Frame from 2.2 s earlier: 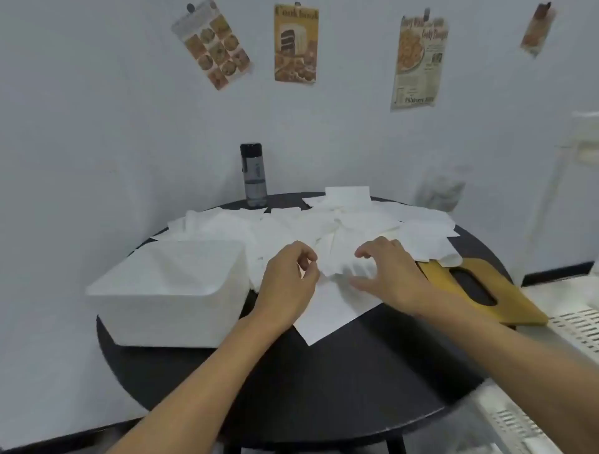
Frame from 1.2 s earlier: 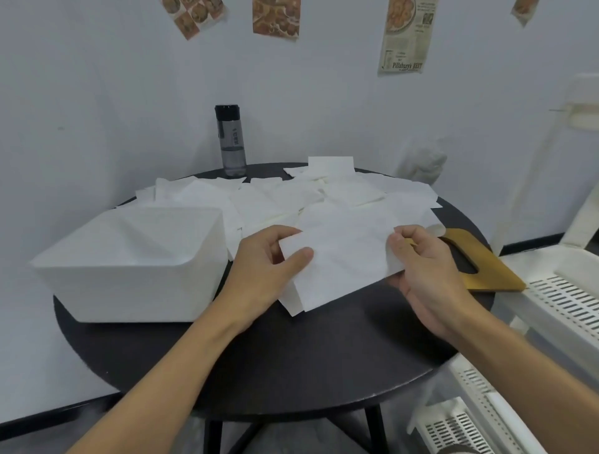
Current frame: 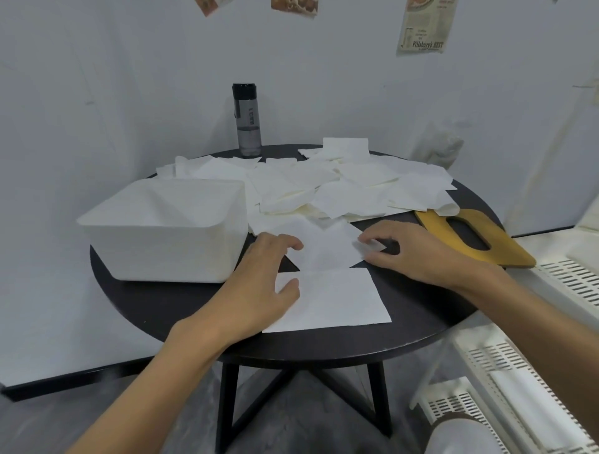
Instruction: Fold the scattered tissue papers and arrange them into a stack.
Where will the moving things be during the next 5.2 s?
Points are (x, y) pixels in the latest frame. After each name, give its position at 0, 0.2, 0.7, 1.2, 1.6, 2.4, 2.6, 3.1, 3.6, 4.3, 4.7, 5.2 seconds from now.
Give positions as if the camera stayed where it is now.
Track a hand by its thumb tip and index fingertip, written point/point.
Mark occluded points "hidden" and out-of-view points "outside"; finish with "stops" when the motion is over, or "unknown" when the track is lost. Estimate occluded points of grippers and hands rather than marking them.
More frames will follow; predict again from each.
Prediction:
white tissue paper: (323, 244) (325, 244) (329, 223) (338, 227) (341, 239) (323, 269) (317, 281) (313, 300) (316, 316) (343, 263) stops
white tissue paper: (348, 199) (348, 199) (348, 199) (348, 199) (348, 199) (348, 199) (348, 199) (348, 199) (348, 199) (348, 199) (343, 192) (334, 204)
left hand: (297, 280)/(304, 246) (306, 274)/(310, 239) (312, 257)/(308, 224) (296, 220)/(309, 234) (295, 248)/(288, 210) (288, 280)/(294, 279) (279, 294)/(282, 292) (272, 323)/(275, 314) (282, 339)/(282, 323) (329, 265)/(328, 264) (328, 261)/(327, 256) (321, 250)/(327, 247)
right hand: (364, 253)/(359, 243) (361, 247)/(357, 243) (366, 202)/(363, 209) (375, 218)/(377, 188) (377, 225)/(381, 203) (364, 281)/(358, 279) (363, 284)/(352, 284) (364, 307)/(355, 308) (363, 335)/(355, 331) (365, 266)/(362, 268) (335, 223)/(326, 219) (351, 205)/(337, 197)

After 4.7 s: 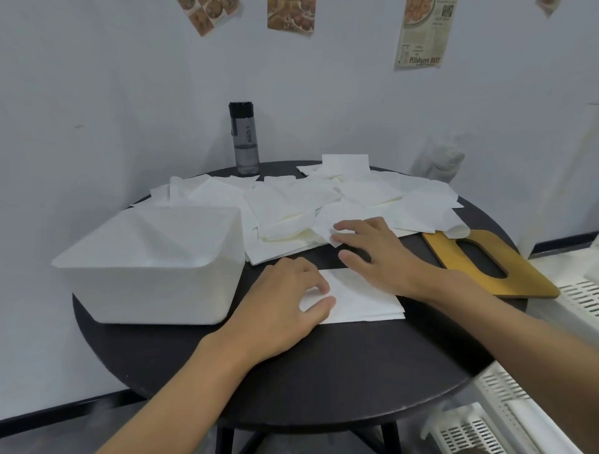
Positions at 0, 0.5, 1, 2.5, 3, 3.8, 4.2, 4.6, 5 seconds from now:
white tissue paper: (346, 217) (337, 230) (339, 254) (341, 259) (342, 287) (350, 297) (359, 291) stops
white tissue paper: hidden hidden hidden hidden (375, 224) (375, 224) (375, 224) (363, 219) (366, 215)
left hand: (333, 295)/(332, 288) (325, 283)/(331, 278) (335, 247)/(317, 233) (298, 238)/(303, 224) (296, 288)/(306, 286) (311, 311)/(318, 316) (344, 294)/(346, 295) (339, 281)/(339, 281) (339, 279)/(339, 283)
right hand: (339, 250)/(328, 244) (356, 231)/(340, 222) (366, 244)/(351, 236) (394, 230)/(392, 228) (394, 291)/(390, 292) (401, 307)/(398, 315) (386, 264)/(390, 272) (382, 224)/(380, 216) (392, 216)/(381, 210)

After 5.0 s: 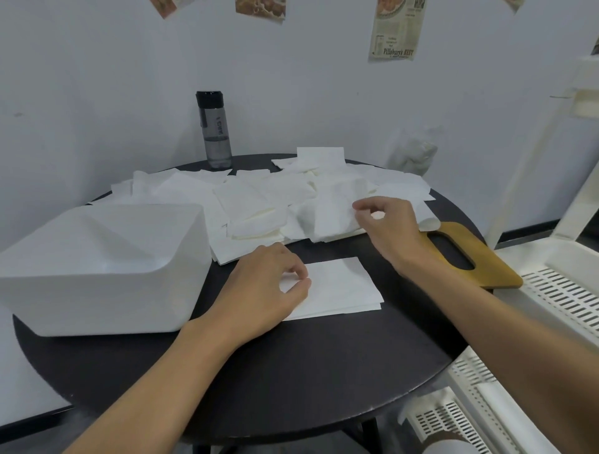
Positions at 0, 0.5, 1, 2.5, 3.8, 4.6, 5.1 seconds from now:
white tissue paper: (337, 210) (341, 219) (320, 256) (322, 289) hidden hidden hidden
white tissue paper: hidden hidden hidden (286, 228) (325, 287) (324, 298) (324, 298)
white tissue paper: hidden hidden hidden hidden (312, 217) (301, 215) (311, 196)
left hand: (309, 277)/(309, 281) (293, 216)/(296, 215) (271, 236)/(264, 217) (280, 265)/(291, 265) (273, 255)/(286, 241) (268, 246)/(282, 235) (293, 212)/(275, 180)
right hand: (363, 210)/(353, 204) (356, 210)/(349, 200) (349, 254)/(346, 221) (288, 212)/(276, 217) (351, 254)/(348, 260) (326, 223)/(323, 236) (347, 197)/(332, 194)

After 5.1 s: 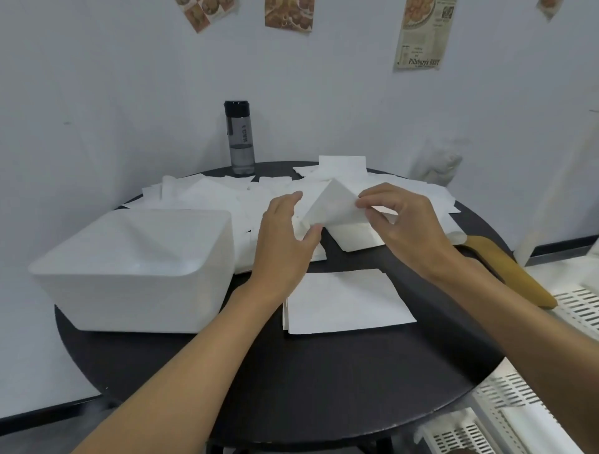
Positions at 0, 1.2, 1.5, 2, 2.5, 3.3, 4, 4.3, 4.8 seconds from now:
white tissue paper: (337, 206) (373, 222) (385, 228) (366, 243) (368, 261) (347, 292) (346, 301) stops
left hand: (317, 221)/(300, 189) (321, 206)/(320, 200) (329, 228)/(327, 226) (307, 226)/(310, 221) (282, 242)/(317, 233) (296, 275)/(308, 261) (326, 302)/(329, 291) (313, 288)/(318, 278) (306, 282)/(310, 260)
right hand: (371, 208)/(356, 205) (414, 212)/(404, 197) (425, 203)/(412, 193) (402, 229)/(424, 182) (428, 230)/(410, 227) (381, 271)/(387, 253) (369, 290)/(369, 278) (328, 252)/(322, 242) (309, 254)/(309, 254)

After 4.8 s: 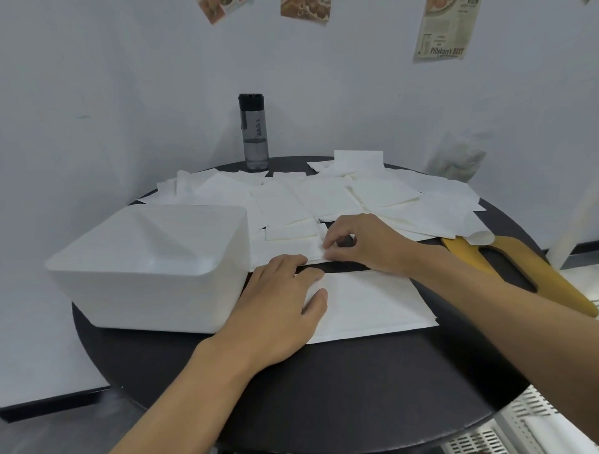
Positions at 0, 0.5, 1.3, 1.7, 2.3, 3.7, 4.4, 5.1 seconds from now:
white tissue paper: (281, 203) (281, 203) (282, 201) (320, 201) (364, 239) (374, 300) (390, 308) (390, 308)
left hand: (323, 282)/(327, 260) (319, 283)/(320, 259) (320, 281)/(316, 259) (313, 255)/(318, 223) (313, 222)/(309, 201) (317, 264)/(327, 264) (368, 313)/(368, 300) (376, 311)/(377, 296)
right hand: (326, 252)/(325, 253) (327, 250)/(327, 254) (319, 216)/(307, 217) (375, 190)/(361, 183) (402, 216)/(401, 194) (397, 266)/(395, 254) (406, 260)/(405, 255) (467, 238)/(468, 227)

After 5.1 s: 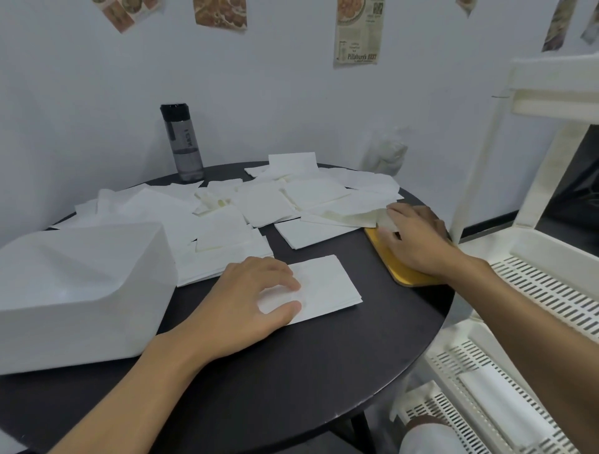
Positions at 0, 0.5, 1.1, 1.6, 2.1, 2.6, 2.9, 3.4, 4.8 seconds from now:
white tissue paper: (374, 211) (355, 218) (329, 229) (304, 260) (285, 253) (285, 251) (280, 241) (298, 284) (311, 283)
left hand: (300, 305)/(304, 291) (287, 273)/(294, 268) (275, 269)/(270, 220) (261, 255)/(258, 222) (243, 237)/(245, 236) (244, 238)/(249, 244) (236, 226)/(237, 220) (242, 263)/(225, 252) (294, 287)/(298, 283)
right hand: (384, 225)/(386, 216) (382, 187)/(365, 180) (333, 203)/(344, 219) (323, 208)/(325, 218) (309, 203)/(312, 192) (313, 204)/(320, 182) (320, 209)/(323, 211) (328, 259)/(337, 252) (348, 222)/(347, 215)

